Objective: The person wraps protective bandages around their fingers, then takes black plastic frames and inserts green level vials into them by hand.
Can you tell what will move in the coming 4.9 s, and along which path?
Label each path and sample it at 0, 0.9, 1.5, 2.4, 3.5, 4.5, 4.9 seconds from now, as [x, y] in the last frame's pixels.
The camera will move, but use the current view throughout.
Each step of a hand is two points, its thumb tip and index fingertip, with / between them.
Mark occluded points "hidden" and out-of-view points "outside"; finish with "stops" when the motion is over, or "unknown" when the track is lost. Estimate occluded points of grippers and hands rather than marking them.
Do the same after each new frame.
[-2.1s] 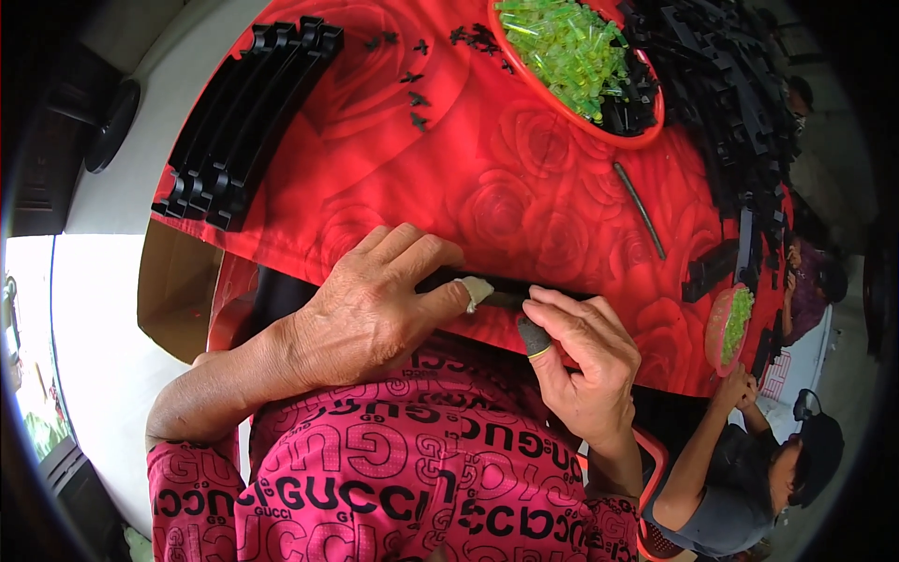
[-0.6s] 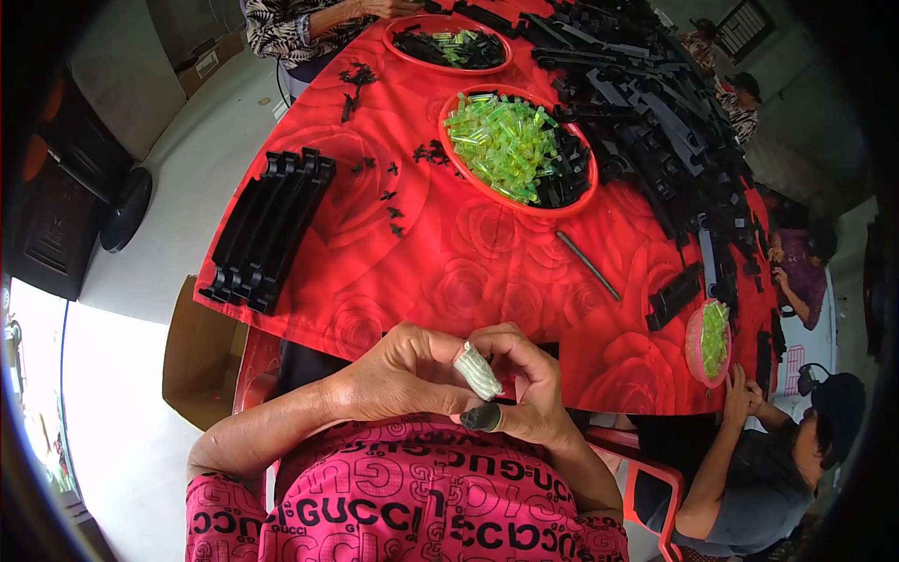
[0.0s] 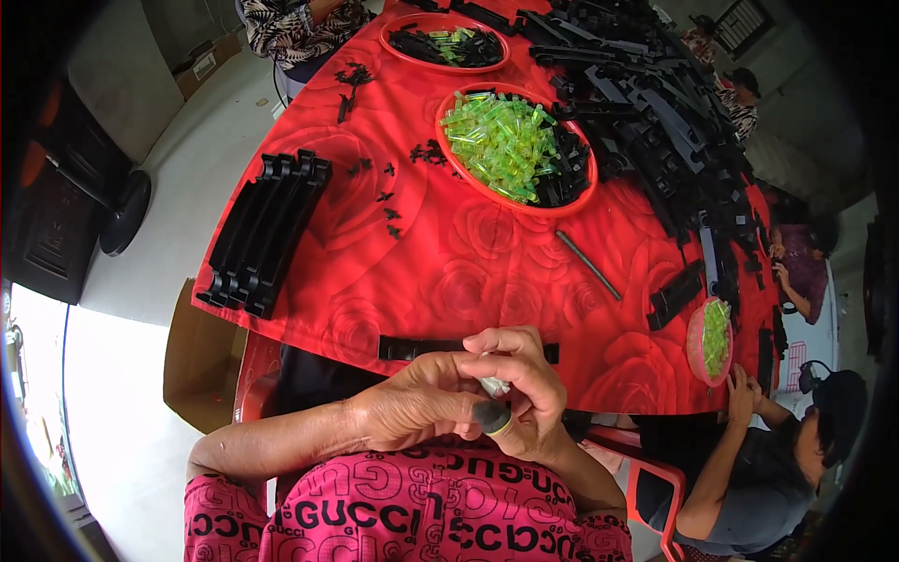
left hand: [492, 406]/[506, 381] [472, 377]/[492, 350] [466, 380]/[486, 355] [460, 386]/[481, 359] [475, 347]/[488, 323] [472, 394]/[486, 366] [472, 408]/[492, 367]
right hand: [469, 406]/[474, 353] [491, 357]/[489, 324] [481, 358]/[480, 329] [473, 360]/[471, 332] [477, 342]/[490, 300] [449, 396]/[469, 338] [437, 436]/[457, 322]

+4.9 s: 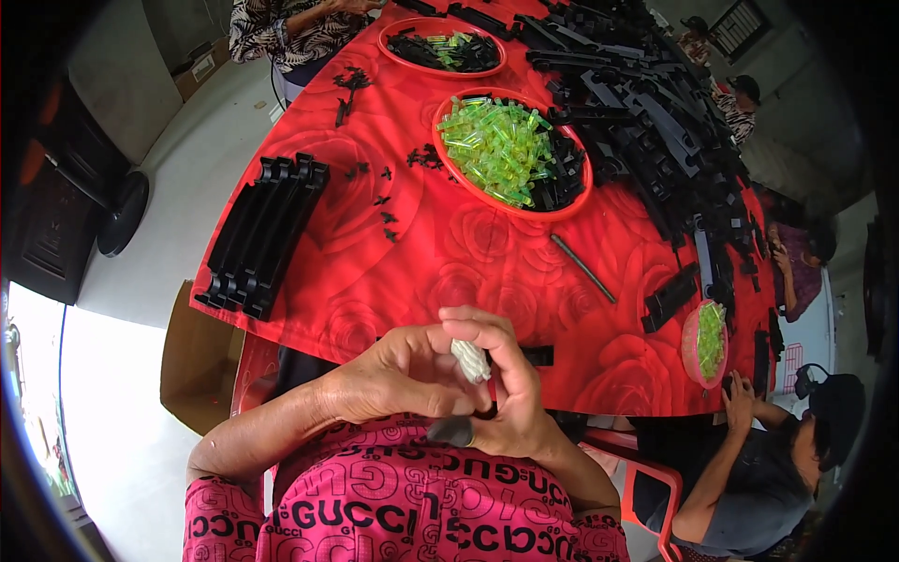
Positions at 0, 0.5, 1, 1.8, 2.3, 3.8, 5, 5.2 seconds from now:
black plastic level frame: [468, 353] [468, 353] [468, 353] [468, 353] [468, 353] [445, 357] stops
left hand: [466, 408]/[486, 368] [442, 436]/[455, 423] [445, 453]/[461, 438] [488, 441]/[510, 415] [521, 356]/[543, 328] [428, 387]/[421, 346] stops
right hand: [432, 436]/[451, 323] [428, 462]/[437, 319] [436, 478]/[405, 334] [457, 468]/[433, 311] [506, 331]/[517, 272] [500, 383]/[484, 363] [500, 369]/[488, 349] [488, 368]/[486, 349]

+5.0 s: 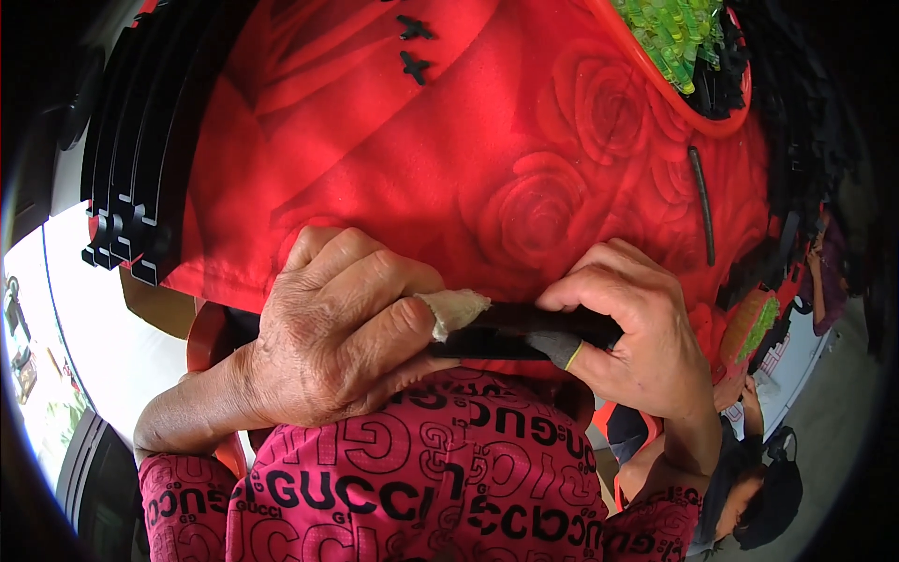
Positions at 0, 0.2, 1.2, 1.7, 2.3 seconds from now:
black plastic level frame: [492, 332] [488, 333] [477, 338] [516, 420] [519, 397]
left hand: [450, 369]/[458, 299] [450, 373]/[459, 302] [445, 363]/[451, 296] [478, 426]/[496, 331] [488, 391]/[489, 352]
right hand: [560, 334]/[554, 305] [544, 331]/[553, 309] [540, 332]/[542, 301] [577, 399]/[593, 363] [578, 386]/[586, 356]

